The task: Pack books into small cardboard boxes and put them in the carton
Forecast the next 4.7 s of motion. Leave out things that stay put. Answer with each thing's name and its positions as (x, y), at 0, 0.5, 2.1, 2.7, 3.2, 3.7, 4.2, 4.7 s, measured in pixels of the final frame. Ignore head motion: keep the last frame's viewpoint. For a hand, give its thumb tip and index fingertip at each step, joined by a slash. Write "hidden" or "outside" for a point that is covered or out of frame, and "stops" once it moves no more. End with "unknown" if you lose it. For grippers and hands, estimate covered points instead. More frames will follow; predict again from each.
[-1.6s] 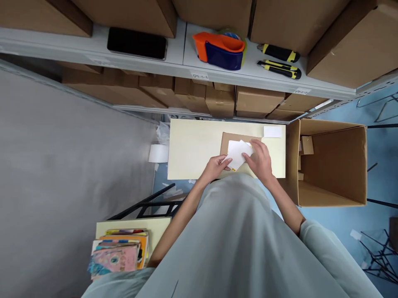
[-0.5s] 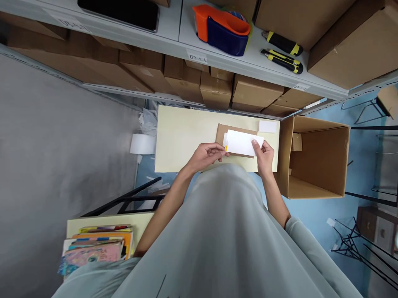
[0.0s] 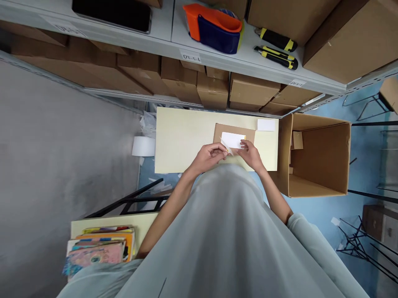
white adhesive label: (231, 147) (234, 152) (210, 147) (213, 143) (244, 141) (251, 139) (251, 143) (245, 146)
right hand: (233, 148)/(239, 143) (234, 152)/(234, 153) (214, 148)/(219, 151) (219, 141)/(223, 145) (250, 140)/(249, 145) (260, 143)/(260, 145) (258, 145)/(257, 148) (252, 149)/(252, 152)

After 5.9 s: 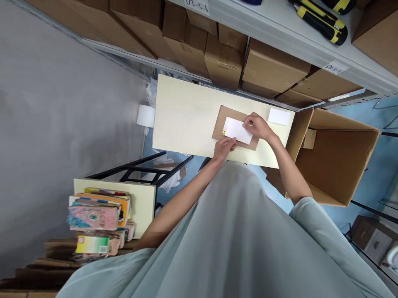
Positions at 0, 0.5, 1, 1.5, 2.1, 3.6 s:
left hand: (238, 136)/(235, 143) (237, 134)/(235, 138) (235, 135)/(236, 137) (233, 133)/(236, 139) (237, 146)/(239, 130) (228, 132)/(230, 118)
right hand: (245, 125)/(246, 127) (243, 122)/(243, 124) (242, 122)/(241, 122) (243, 124)/(241, 122) (238, 147)/(239, 134) (247, 139)/(251, 127)

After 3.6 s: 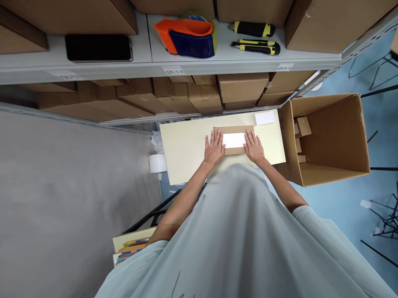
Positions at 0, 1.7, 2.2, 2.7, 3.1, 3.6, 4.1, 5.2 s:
small cardboard box: (234, 140) (234, 140) (222, 137) stops
white adhesive label: (234, 140) (233, 140) (221, 136) stops
orange and blue tape dispenser: (187, 38) (187, 38) (187, 38) (187, 38) (187, 38) (195, 52) (232, 154) (234, 165)
left hand: (226, 145)/(224, 133) (215, 149)/(215, 141) (203, 146)/(205, 140) (167, 81)/(169, 69) (171, 43)/(175, 20) (176, 79)/(167, 52) (221, 153)/(219, 143) (221, 159)/(224, 152)

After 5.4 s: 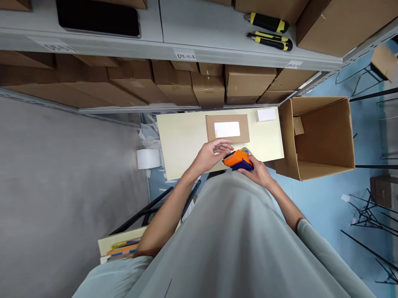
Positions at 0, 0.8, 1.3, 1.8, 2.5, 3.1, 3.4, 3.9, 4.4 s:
orange and blue tape dispenser: (239, 160) (254, 159) (264, 161) (266, 143) (259, 137) (257, 137) (257, 139) (254, 150) (250, 151)
left hand: (232, 151)/(233, 143) (252, 152)/(248, 142) (257, 155)/(249, 148) (240, 153)/(230, 146) (231, 144)/(219, 141) (231, 142)/(227, 141) (234, 134)/(235, 137) (229, 138)/(228, 139) (228, 129)/(210, 128)
right hand: (237, 169)/(245, 165) (257, 167)/(260, 161) (270, 167)/(270, 162) (267, 151)/(268, 144) (257, 143)/(259, 138) (255, 143)/(259, 136) (255, 144)/(259, 139) (254, 156)/(256, 151) (251, 157)/(252, 151)

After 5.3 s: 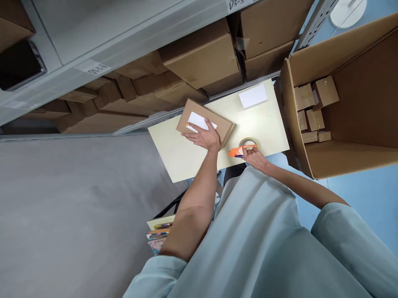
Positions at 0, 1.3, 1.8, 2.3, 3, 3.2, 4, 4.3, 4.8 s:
small cardboard box: (205, 125) (207, 131) (208, 130) (208, 130) (210, 132) (212, 131) (214, 132) (213, 134) (216, 136)
white adhesive label: (201, 123) (205, 125) (206, 125) (206, 124) (208, 131) (208, 132) (210, 134) (209, 135) (214, 135)
orange and blue tape dispenser: (244, 150) (232, 154) (243, 156) (260, 125) (239, 144) (239, 149) (273, 124) (253, 120) (258, 111)
left hand: (206, 118)/(188, 123) (215, 122)/(197, 115) (215, 122)/(198, 116) (215, 122)/(198, 117) (220, 121)/(212, 111) (226, 123)/(217, 112) (227, 124)/(218, 113) (227, 125)/(218, 114) (233, 128)/(226, 116)
right hand: (244, 158)/(246, 152) (237, 156)/(233, 153) (246, 162)/(244, 159) (262, 131)/(261, 127) (242, 149)/(241, 144) (241, 155)/(241, 147) (270, 133)/(275, 124) (250, 129)/(254, 121) (250, 118)/(261, 113)

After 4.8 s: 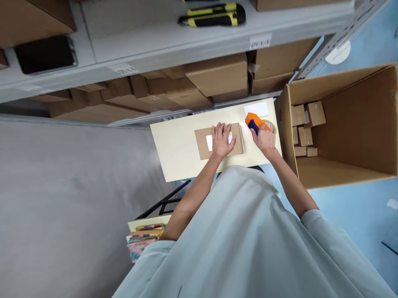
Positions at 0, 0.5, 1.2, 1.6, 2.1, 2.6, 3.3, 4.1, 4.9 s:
small cardboard box: (219, 142) (219, 143) (219, 143) (219, 143) (219, 143) (219, 140) (220, 140) (208, 144) (199, 148)
white adhesive label: (218, 141) (220, 142) (220, 142) (220, 142) (220, 142) (219, 141) (219, 131) hidden hidden
orange and blue tape dispenser: (259, 125) (216, 106) (130, 14) (123, 14) (128, 18) stops
left hand: (235, 137)/(231, 125) (205, 137)/(202, 116) (124, 82)/(101, 44) (169, 116)/(157, 93) (202, 153)/(192, 149) (209, 151)/(203, 146) (201, 152)/(204, 151) unknown
right hand: (252, 130)/(262, 127) (214, 117)/(222, 109) (122, 22)/(131, 16) (115, 26)/outside (254, 148)/(253, 145) (234, 144)/(239, 138) (238, 144)/(241, 133) (213, 145)/(233, 135) (206, 154)/(211, 139)

